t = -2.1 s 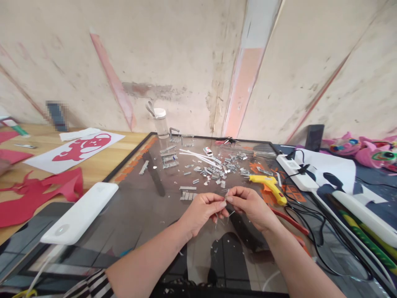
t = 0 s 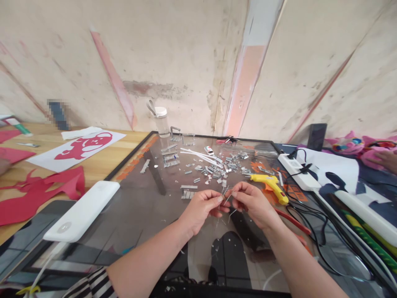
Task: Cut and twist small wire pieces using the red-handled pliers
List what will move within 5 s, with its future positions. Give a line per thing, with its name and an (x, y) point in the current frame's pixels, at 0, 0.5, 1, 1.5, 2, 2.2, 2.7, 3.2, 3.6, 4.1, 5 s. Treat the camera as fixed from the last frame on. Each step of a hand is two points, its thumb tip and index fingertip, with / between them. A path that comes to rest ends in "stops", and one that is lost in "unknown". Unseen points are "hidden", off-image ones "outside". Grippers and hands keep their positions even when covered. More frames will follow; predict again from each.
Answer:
short thin wire piece: (234, 209) (232, 212) (235, 211) hidden hidden hidden (234, 202) (226, 202) (227, 199) (227, 196) hidden
right hand: (231, 192)/(236, 193) (228, 193)/(230, 197) (238, 194)/(235, 191) (239, 213)/(234, 216) (239, 212)/(235, 214) (239, 211)/(235, 216) (233, 192)/(236, 194) (225, 194)/(227, 198) (228, 192)/(229, 196) (229, 192)/(229, 195) (227, 195)/(229, 202)

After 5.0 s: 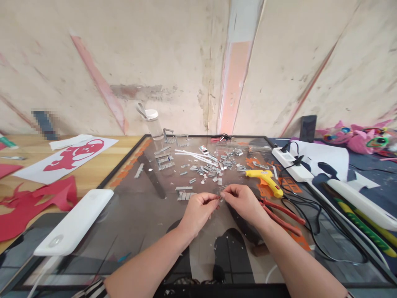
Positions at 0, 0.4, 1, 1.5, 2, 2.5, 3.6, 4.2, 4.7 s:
right hand: (222, 194)/(224, 200) (221, 192)/(225, 199) (222, 193)/(224, 197) (222, 192)/(226, 196) (224, 192)/(227, 198) (227, 187)/(223, 195) (225, 194)/(222, 195) (225, 193)/(229, 197) (222, 191)/(226, 199)

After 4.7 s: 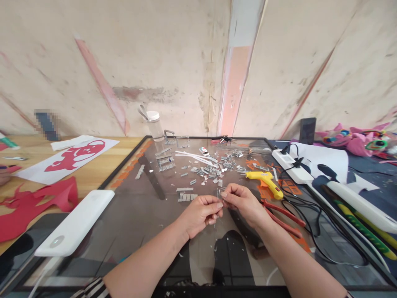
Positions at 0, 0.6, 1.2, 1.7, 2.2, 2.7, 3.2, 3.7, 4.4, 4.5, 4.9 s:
right hand: (223, 192)/(227, 200) (223, 194)/(226, 198) (223, 193)/(228, 198) (220, 198)/(224, 201) (225, 192)/(224, 198) (222, 196)/(226, 201) (232, 202)/(233, 206) (239, 218)/(234, 221) (221, 199)/(224, 202) stops

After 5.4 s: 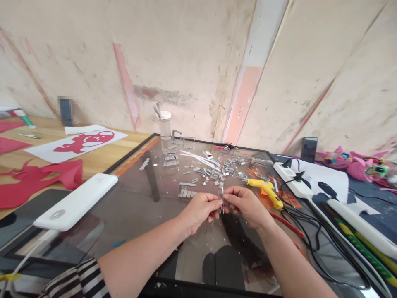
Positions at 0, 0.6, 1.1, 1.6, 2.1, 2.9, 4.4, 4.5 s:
short thin wire piece: (223, 202) (223, 203) (225, 205) (226, 199) (226, 203) (219, 209) (228, 193) (228, 193)
left hand: (227, 201)/(226, 209) (227, 201)/(228, 209) (229, 206)/(230, 216) (229, 204)/(226, 209) (224, 196)/(222, 198) (224, 196)/(220, 199) (229, 205)/(227, 208) (228, 205)/(227, 207)
right hand: (223, 195)/(224, 197) (223, 193)/(225, 199) (222, 198)/(225, 201) (225, 194)/(228, 198) (227, 200)/(231, 203) (225, 206)/(226, 210) (230, 186)/(227, 190) (229, 187)/(226, 191)

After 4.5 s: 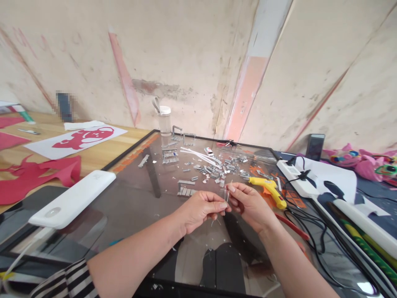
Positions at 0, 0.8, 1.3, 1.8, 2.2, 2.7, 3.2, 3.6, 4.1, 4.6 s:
short thin wire piece: (228, 193) (232, 183) (231, 191) (230, 195) stops
left hand: (229, 205)/(228, 208) (225, 197)/(225, 202) (226, 198)/(225, 203) (225, 200)/(226, 205) stops
right hand: (230, 186)/(226, 190) (228, 187)/(228, 193) (239, 197)/(233, 199) (238, 201)/(234, 205) (239, 201)/(236, 205) (239, 201)/(236, 205) (240, 203)/(236, 207) (240, 202)/(236, 205) (240, 202)/(237, 206) (238, 203)/(236, 209)

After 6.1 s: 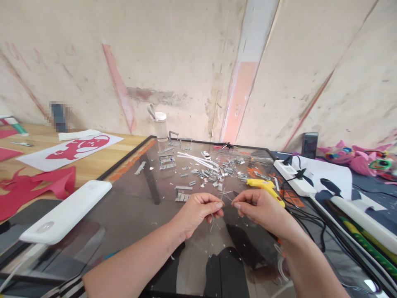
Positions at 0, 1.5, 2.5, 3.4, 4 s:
short thin wire piece: (229, 199) (224, 208) stops
left hand: (225, 204)/(223, 208) (228, 214)/(228, 219) (225, 212)/(222, 214) (228, 209)/(227, 216) (224, 206)/(222, 215)
right hand: (236, 204)/(234, 210) (224, 209)/(228, 211) (223, 210)/(227, 210) (226, 210)/(229, 212) (225, 209)/(225, 207)

